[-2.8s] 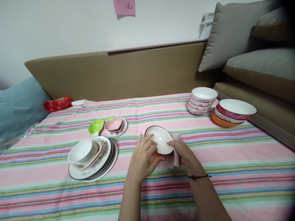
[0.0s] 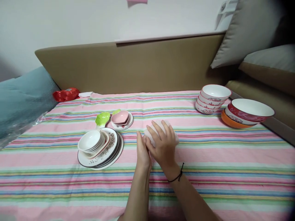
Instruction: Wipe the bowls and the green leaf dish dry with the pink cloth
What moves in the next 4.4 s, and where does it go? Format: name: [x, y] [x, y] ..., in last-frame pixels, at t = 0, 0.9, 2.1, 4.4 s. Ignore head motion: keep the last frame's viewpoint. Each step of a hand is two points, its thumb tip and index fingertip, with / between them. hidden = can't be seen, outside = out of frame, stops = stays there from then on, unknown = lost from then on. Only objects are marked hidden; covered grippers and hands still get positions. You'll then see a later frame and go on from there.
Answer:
orange bowl with white interior: hidden [152, 140] [157, 147] [162, 142]
pale pink cloth: [160, 131] [166, 149] [166, 138] hidden
left hand: [141, 129]/[153, 129] [129, 137]/[134, 149] [141, 130]/[146, 143] [142, 130]/[148, 139]
right hand: [149, 138]/[146, 126] [167, 128]/[160, 134] [164, 128]/[156, 125] unknown

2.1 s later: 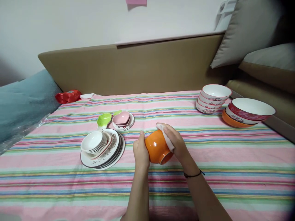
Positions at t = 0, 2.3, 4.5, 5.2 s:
orange bowl with white interior: [158, 147] [163, 142] [153, 139] [157, 145]
left hand: [143, 130]/[147, 143] [143, 130]/[149, 140] [138, 133]/[140, 137] [143, 133]/[145, 142]

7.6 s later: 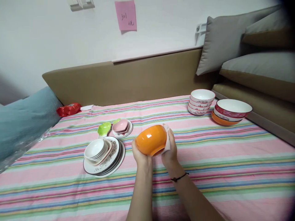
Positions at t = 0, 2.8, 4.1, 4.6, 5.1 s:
orange bowl with white interior: [151, 141] [153, 138] [155, 141] [164, 136] [154, 145]
pale pink cloth: [167, 139] [167, 148] [172, 140] [164, 155] [162, 141]
right hand: [170, 130]/[163, 125] [168, 130]/[160, 130] [169, 128]/[162, 129] [173, 134]/[165, 133] [159, 133]/[153, 127]

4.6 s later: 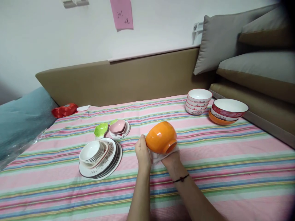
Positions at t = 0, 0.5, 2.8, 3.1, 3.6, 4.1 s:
orange bowl with white interior: [161, 138] [151, 147] [157, 152] [154, 148] [144, 139] [160, 144]
pale pink cloth: [162, 157] [159, 142] [162, 143] [166, 141] [159, 150] [178, 141]
left hand: [143, 134]/[146, 143] [136, 136]/[142, 147] [149, 135]/[146, 151] [139, 135]/[142, 148] unknown
right hand: [171, 135]/[163, 134] [156, 134]/[151, 128] [162, 131]/[156, 132] [165, 130]/[160, 129] [162, 135]/[152, 133] [175, 127]/[170, 130]

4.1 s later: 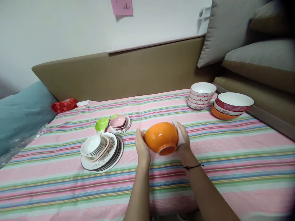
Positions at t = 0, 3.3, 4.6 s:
left hand: [138, 128]/[146, 139] [138, 127]/[146, 135] [139, 128]/[144, 129]

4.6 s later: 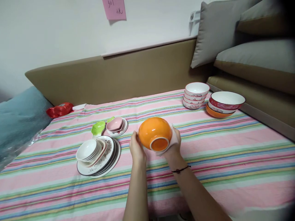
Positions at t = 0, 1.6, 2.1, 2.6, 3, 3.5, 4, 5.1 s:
orange bowl with white interior: [155, 134] [153, 142] [163, 130] [151, 130] [152, 128] [145, 135] [144, 132] [150, 133]
pale pink cloth: [173, 139] [173, 144] [178, 140] [161, 134] [163, 131] [153, 132] [154, 134] [168, 137]
right hand: [173, 123]/[165, 130] [176, 129]/[161, 137] [178, 127]/[168, 131] [168, 125]/[164, 122] [160, 127]/[163, 122] [151, 132]/[154, 119] [152, 134]/[157, 117] unknown

